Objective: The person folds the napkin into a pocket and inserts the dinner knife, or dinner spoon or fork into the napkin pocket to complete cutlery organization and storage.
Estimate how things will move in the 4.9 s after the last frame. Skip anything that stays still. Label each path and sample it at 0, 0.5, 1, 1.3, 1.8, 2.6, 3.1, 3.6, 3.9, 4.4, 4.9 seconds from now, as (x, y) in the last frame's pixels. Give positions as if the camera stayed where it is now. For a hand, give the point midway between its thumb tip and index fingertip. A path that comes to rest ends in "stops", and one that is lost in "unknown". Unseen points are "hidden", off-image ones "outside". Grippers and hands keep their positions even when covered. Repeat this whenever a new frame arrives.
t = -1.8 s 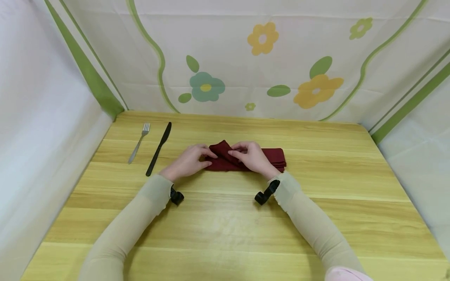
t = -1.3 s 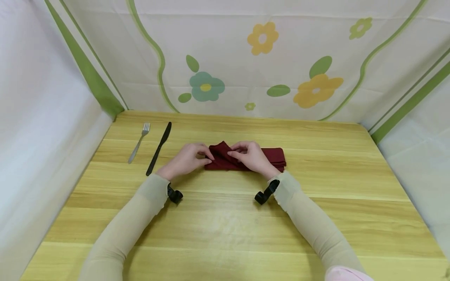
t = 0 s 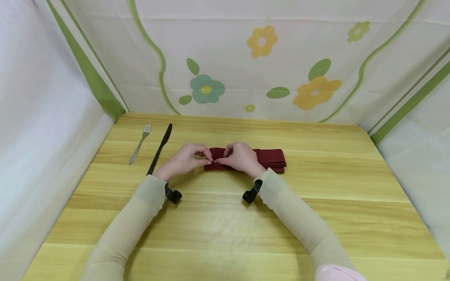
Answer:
left hand: (210, 163) (213, 161) (213, 157) (214, 155) (222, 170) (221, 168) (220, 168) (213, 170) (213, 169) (214, 168) (215, 156)
right hand: (220, 161) (220, 161) (223, 170) (230, 169) (267, 167) (281, 166) (278, 176) (277, 177) (279, 175) (282, 172) (288, 162)

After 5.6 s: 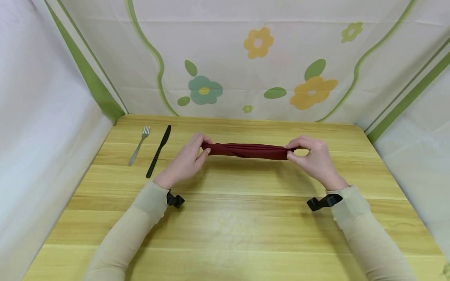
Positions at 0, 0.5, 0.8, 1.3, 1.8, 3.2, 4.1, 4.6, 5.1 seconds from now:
dark red cloth napkin: (247, 151) (248, 151) (248, 150) (247, 153) (247, 158) (245, 162) (245, 161) (246, 162) (252, 169)
left hand: (210, 148) (209, 146) (209, 146) (209, 147) (209, 151) (211, 147) (215, 162) (222, 181) (242, 209)
right hand: (289, 151) (290, 149) (289, 149) (288, 150) (286, 151) (277, 150) (275, 163) (277, 154) (268, 146)

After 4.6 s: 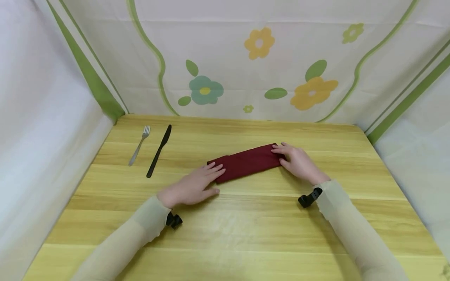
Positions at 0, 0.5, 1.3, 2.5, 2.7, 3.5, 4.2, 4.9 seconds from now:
dark red cloth napkin: (247, 162) (252, 169) (256, 168) (247, 164) stops
left hand: (222, 181) (242, 209) (251, 204) (256, 209) (256, 208) (183, 152) (144, 142) (138, 148)
right hand: (277, 154) (268, 146) (271, 156) (246, 149) (247, 148) (243, 184) (239, 190) (239, 190)

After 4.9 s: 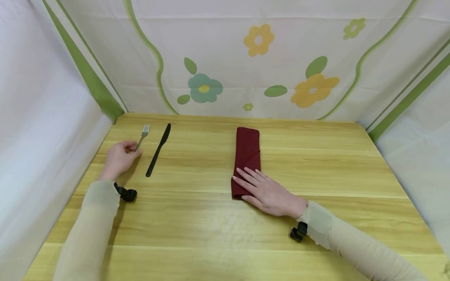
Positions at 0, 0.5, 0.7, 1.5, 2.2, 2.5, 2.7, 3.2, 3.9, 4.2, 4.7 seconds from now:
silver fork: (139, 143) (143, 144) (142, 144) (150, 127) (186, 130) (208, 132) (220, 138) (236, 147) (237, 150) (235, 149) (228, 142)
left hand: (137, 147) (137, 150) (138, 151) (150, 138) (187, 140) (209, 147) (222, 152) (238, 159) (236, 145) (235, 145) (229, 139)

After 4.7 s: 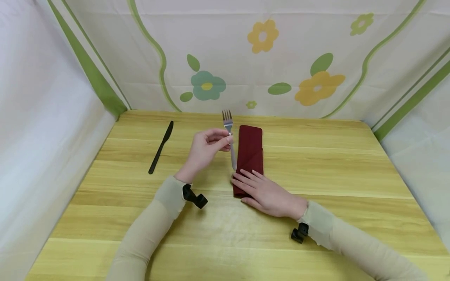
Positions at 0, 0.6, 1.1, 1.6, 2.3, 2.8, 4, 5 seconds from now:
silver fork: (231, 140) (237, 141) (241, 141) (243, 144) (244, 150) (243, 157) (245, 159) (242, 163)
left hand: (231, 137) (237, 136) (243, 137) (244, 139) (246, 147) (244, 155) (246, 154) (243, 163)

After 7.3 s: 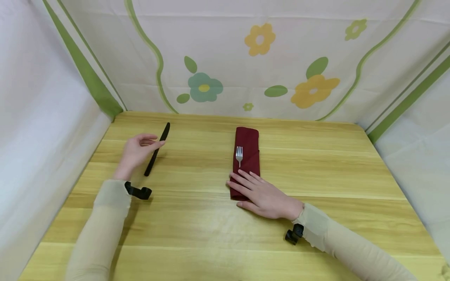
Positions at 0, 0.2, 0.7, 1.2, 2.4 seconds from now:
black dinner knife: (157, 149) (157, 149) (157, 149) (160, 149) (209, 131)
left hand: (158, 140) (154, 145) (154, 155) (156, 157) (205, 148)

